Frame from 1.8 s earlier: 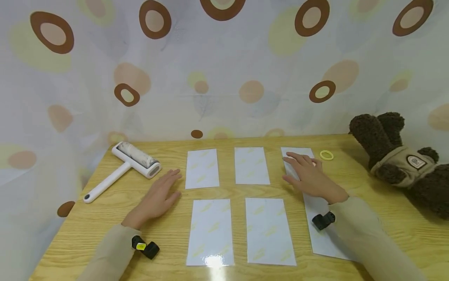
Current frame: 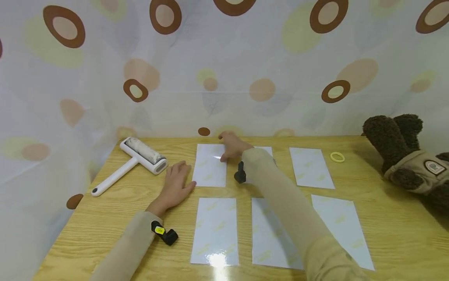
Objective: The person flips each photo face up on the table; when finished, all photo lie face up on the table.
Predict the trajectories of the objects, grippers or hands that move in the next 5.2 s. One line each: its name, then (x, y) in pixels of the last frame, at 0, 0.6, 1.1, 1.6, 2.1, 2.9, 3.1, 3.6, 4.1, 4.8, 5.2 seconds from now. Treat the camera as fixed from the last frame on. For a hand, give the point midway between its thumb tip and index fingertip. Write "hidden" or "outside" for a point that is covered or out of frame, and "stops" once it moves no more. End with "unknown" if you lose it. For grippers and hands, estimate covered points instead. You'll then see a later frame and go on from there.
photo of beach yoga pose: (262, 154) (262, 154) (262, 154) (262, 154) (262, 154) (262, 154) (262, 154) (262, 154) (262, 154) (262, 154) (267, 166)
left hand: (200, 173) (198, 169) (202, 165) (211, 162) (215, 169) (211, 174) (211, 173) (211, 169) (230, 166) (250, 169) (253, 173)
right hand: (225, 150) (224, 144) (220, 140) (213, 147) (220, 154) (229, 165) (230, 168) (233, 163) (251, 153) (269, 152) (268, 151)

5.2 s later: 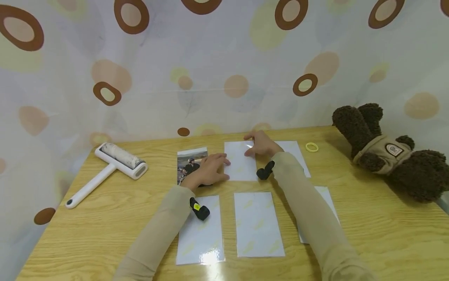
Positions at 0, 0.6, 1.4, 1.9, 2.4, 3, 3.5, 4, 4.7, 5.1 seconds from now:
left hand: (235, 169) (229, 158) (245, 150) (252, 165) (248, 171) (245, 171) (246, 167) (271, 166) (287, 173) (285, 168)
right hand: (249, 147) (248, 140) (242, 144) (256, 145) (259, 152) (259, 156) (265, 150) (284, 145) (291, 146) (290, 147)

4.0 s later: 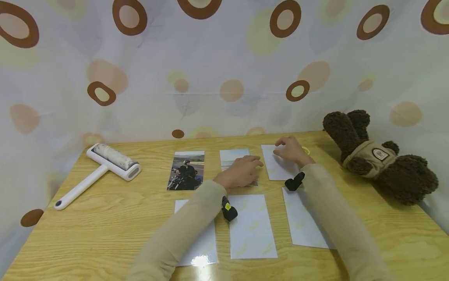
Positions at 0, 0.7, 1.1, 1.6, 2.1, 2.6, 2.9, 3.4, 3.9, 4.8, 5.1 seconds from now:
photo of man in white coat: (281, 162) (284, 161) (284, 161) (283, 158) (279, 153) (285, 156) (287, 159) (283, 162) (281, 164) stops
left hand: (264, 168) (279, 175) (278, 171) (275, 159) (288, 152) (292, 166) (287, 173) (282, 174) (281, 174) (274, 174) (260, 176)
right hand: (278, 148) (283, 150) (283, 150) (282, 139) (282, 136) (290, 141) (293, 150) (292, 156) (292, 159) (287, 157) (273, 163)

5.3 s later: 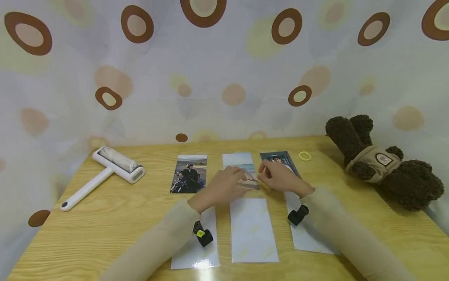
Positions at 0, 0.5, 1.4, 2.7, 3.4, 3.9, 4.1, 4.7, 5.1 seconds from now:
photo of woman sitting on beach: (196, 239) (196, 239) (196, 239) (191, 225) (199, 231) (197, 234) (195, 235) stops
left hand: (251, 184) (219, 200) (195, 232) (191, 206) (208, 226) (201, 233) (198, 234) stops
right hand: (262, 174) (237, 191) (216, 205) (209, 199) (212, 187) (214, 199) (214, 202) (212, 202) (218, 200)

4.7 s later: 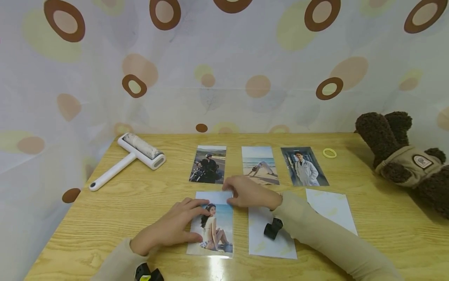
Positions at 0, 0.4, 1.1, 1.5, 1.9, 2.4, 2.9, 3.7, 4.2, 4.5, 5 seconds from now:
photo of person in red sweater: (271, 226) (271, 226) (271, 226) (271, 226) (273, 224) (275, 224) (270, 216) (280, 224) (281, 225) (276, 226) (275, 225)
left hand: (214, 223) (215, 221) (246, 217) (266, 224) (266, 226) (262, 207) (264, 199) (278, 215) (272, 224) (271, 228) (270, 228)
right hand: (230, 194) (236, 191) (272, 191) (278, 196) (280, 199) (283, 199) (280, 189) (280, 185) (279, 193) (279, 196) (277, 197)

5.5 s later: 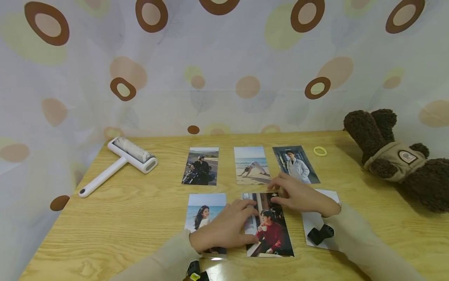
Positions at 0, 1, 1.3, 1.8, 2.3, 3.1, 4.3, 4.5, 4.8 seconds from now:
photo of lion: (325, 220) (325, 220) (326, 220) (327, 219) (327, 213) (332, 213) (327, 224) stops
left hand: (263, 223) (313, 231) (311, 230) (309, 220) (319, 208) (331, 212) (322, 229) stops
right hand: (273, 193) (330, 195) (328, 198) (330, 196) (329, 189) (335, 173) (325, 195) stops

